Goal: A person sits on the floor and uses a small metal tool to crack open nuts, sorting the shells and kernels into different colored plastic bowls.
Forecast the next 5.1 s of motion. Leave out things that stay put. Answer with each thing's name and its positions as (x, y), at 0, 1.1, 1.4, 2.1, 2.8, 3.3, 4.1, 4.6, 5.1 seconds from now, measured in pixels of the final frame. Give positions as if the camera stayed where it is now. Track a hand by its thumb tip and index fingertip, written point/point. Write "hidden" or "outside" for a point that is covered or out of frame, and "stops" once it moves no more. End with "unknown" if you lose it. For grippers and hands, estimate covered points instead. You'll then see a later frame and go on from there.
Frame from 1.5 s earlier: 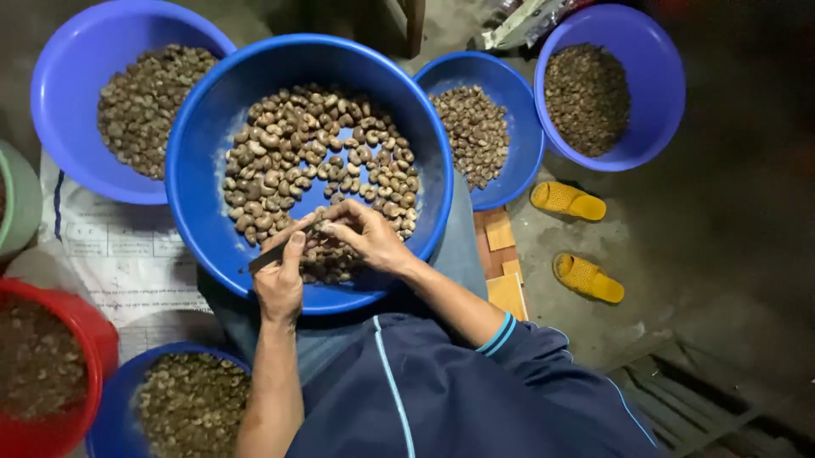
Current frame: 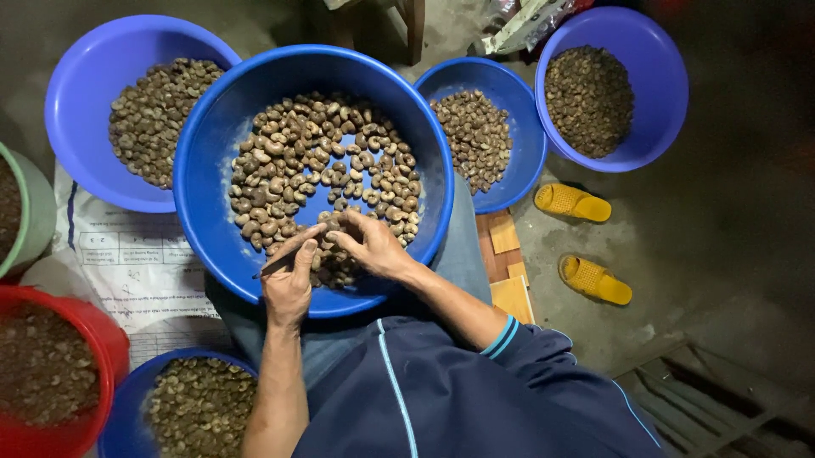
brown cashew nut: hidden hidden hidden hidden (332, 238) (337, 234) (402, 183) hidden hidden
right hand: (333, 236)/(334, 225) (485, 166)/(500, 145) (401, 204)/(395, 193) (342, 244)/(343, 231) (338, 241)/(343, 222) (332, 244)/(339, 225) (394, 193)/(401, 179) (380, 445)/(370, 434) outside/(444, 451)

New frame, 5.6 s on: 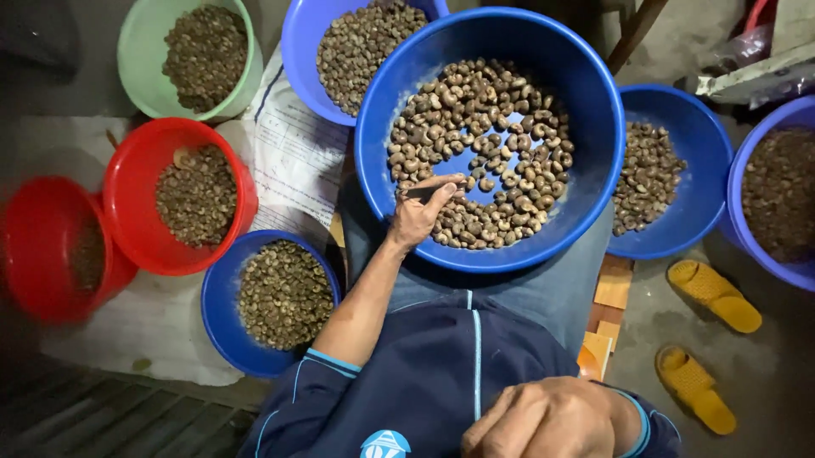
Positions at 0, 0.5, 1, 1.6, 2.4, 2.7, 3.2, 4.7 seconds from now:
small dark metal blade tool: (424, 192) (421, 199) (384, 148) (353, 138) (406, 158) (416, 164) (413, 166) (421, 170)
large blue plastic basin of nuts: (490, 140) (490, 140) (502, 158) (455, 136) (478, 146) stops
left hand: (451, 190)/(460, 179) (449, 196)/(456, 187) (407, 137)/(414, 128) (381, 117)/(391, 109) (430, 152)/(435, 147) (439, 163)/(444, 155) (444, 162)/(451, 155) (450, 166)/(460, 160)
right hand: outside outside (529, 255)/(523, 240) (396, 142)/(394, 115) (474, 184)/(466, 182) (479, 186)/(470, 174) (462, 166)/(462, 159) (459, 184)/(467, 158)

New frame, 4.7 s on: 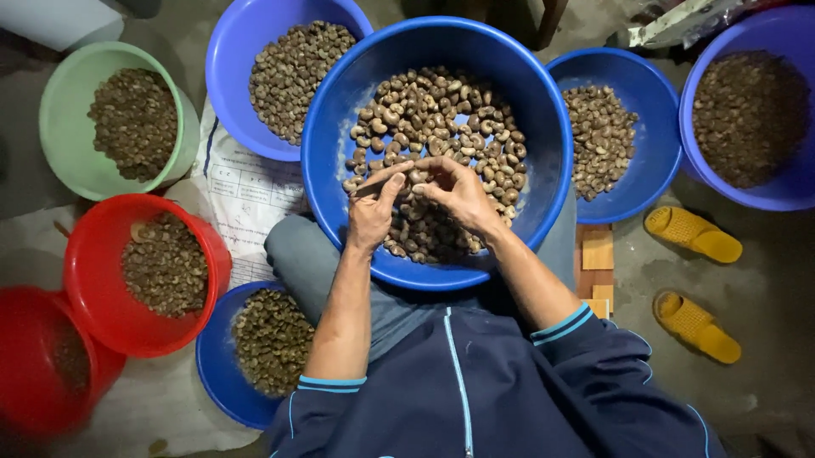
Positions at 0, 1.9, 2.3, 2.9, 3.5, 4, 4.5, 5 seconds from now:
small dark metal blade tool: (374, 188) (358, 177) (355, 181) (366, 186) (373, 190) (372, 186) stops
left hand: (402, 178)/(410, 170) (374, 166)/(381, 157) (377, 167)/(382, 158) (392, 172)/(401, 162) (401, 177)/(407, 168) (399, 176)/(406, 169) stops
right hand: (417, 192)/(419, 165) (453, 181)/(453, 161) (418, 182)/(415, 177) (420, 166)/(418, 153) (412, 185)/(410, 155) (413, 185)/(412, 156) (406, 187)/(411, 161) (405, 180)/(413, 160)

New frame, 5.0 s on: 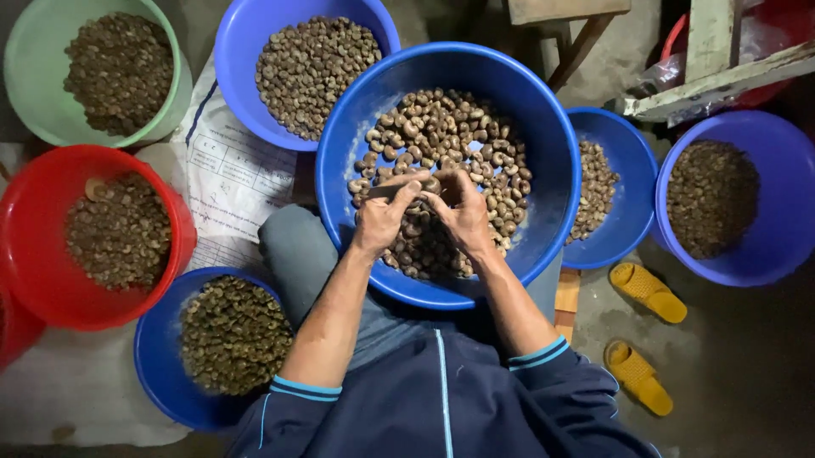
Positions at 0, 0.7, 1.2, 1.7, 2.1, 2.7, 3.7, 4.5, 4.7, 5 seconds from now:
small dark metal blade tool: (388, 191) (370, 182) (373, 176) (382, 183) (395, 189) (399, 191) (402, 191) (383, 181) stops
brown cashew nut: (430, 186) (514, 167) hidden hidden hidden hidden hidden hidden hidden hidden
brown cashew nut: hidden hidden hidden hidden (438, 187) (437, 188) (447, 186) (581, 177) (655, 179) hidden
left hand: (419, 184)/(428, 178) (398, 172)/(407, 167) (396, 169)/(401, 160) (408, 175)/(415, 166) (430, 184)/(433, 177) (433, 188)/(440, 182) (430, 186)/(438, 179) (413, 176)/(417, 168) (411, 177)/(414, 167) (404, 170)/(408, 162)
right hand: (424, 193)/(435, 175) (516, 175)/(512, 170) (496, 199)/(501, 182) (441, 212)/(439, 197) (438, 193)/(438, 168) (436, 207)/(443, 175) (438, 197)/(454, 177) (582, 179)/(584, 172) (635, 192)/(664, 177) (468, 192)/(469, 175)

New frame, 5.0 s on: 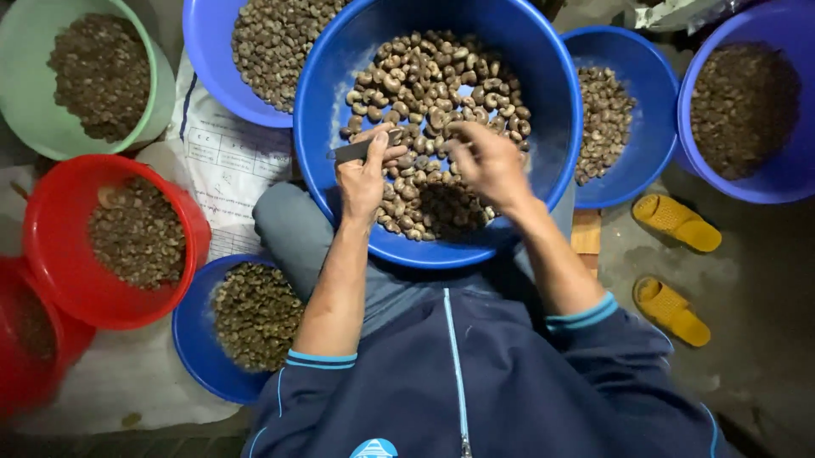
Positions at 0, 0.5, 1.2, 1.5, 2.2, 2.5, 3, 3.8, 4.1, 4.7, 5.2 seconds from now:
small dark metal blade tool: (357, 150) (347, 155) (378, 147) (372, 149) (363, 142) (369, 150) (371, 151) (374, 150) (355, 141) (354, 142) (364, 142)
brown cashew nut: hidden hidden (431, 127) (419, 129) (410, 141) (414, 144) (414, 146) (421, 137) hidden hidden hidden
left hand: (380, 136)/(385, 126) (375, 138)/(378, 129) (407, 138)/(415, 127) (405, 139)/(416, 128) (397, 137)/(401, 129) (403, 142)/(410, 134) (405, 141)/(412, 134) (405, 143)/(413, 133) (379, 127)/(390, 119) (381, 126)/(387, 115) (392, 130)/(397, 119)
right hand: (453, 148)/(451, 129) (409, 171)/(396, 156) (438, 132)/(427, 122) (426, 143)/(425, 120) (412, 157)/(417, 123) (410, 160)/(423, 128) (411, 152)/(429, 127) (416, 148)/(430, 149) (517, 100)/(524, 98) (452, 137)/(451, 110) (431, 137)/(429, 130)

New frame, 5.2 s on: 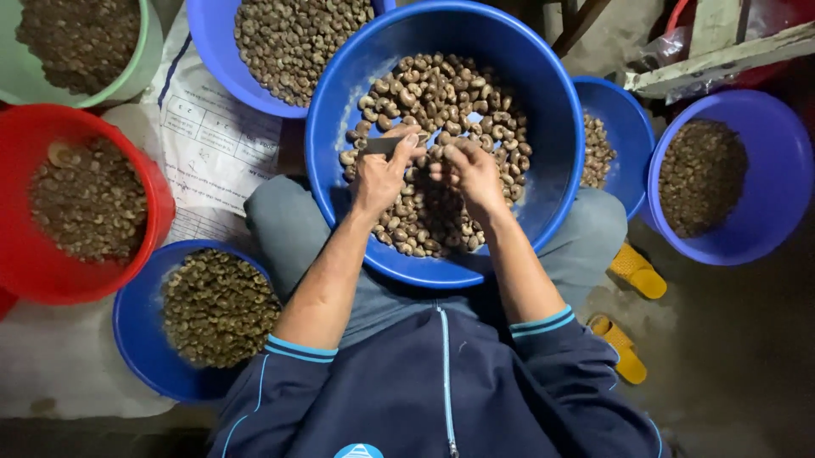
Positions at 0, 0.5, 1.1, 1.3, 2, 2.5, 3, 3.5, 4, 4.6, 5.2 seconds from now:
small dark metal blade tool: (385, 145) (403, 159) (390, 158) (388, 155) (395, 155) (396, 156) (382, 150) (375, 142) (381, 146) (389, 152) (399, 156)
brown cashew nut: (444, 150) (438, 158) (442, 147) (441, 148) (439, 157) (441, 156) (493, 140) hidden hidden hidden hidden
left hand: (415, 138)/(420, 129) (435, 153)/(445, 143) (427, 147)/(437, 134) (422, 145)/(434, 137) (426, 152)/(434, 147) (424, 154)/(432, 149) (412, 144)/(418, 138) (403, 137)/(408, 128) (412, 141)/(415, 130) (423, 147)/(428, 140) (432, 155)/(438, 149)
right hand: (445, 152)/(442, 145) (440, 159)/(438, 140) (451, 156)/(443, 135) (451, 157)/(444, 136) (435, 167)/(445, 141) (436, 166)/(442, 147) (493, 146)/(496, 126) (518, 146)/(520, 126) (453, 164)/(444, 145) (451, 152)/(448, 142) (442, 159)/(445, 136)

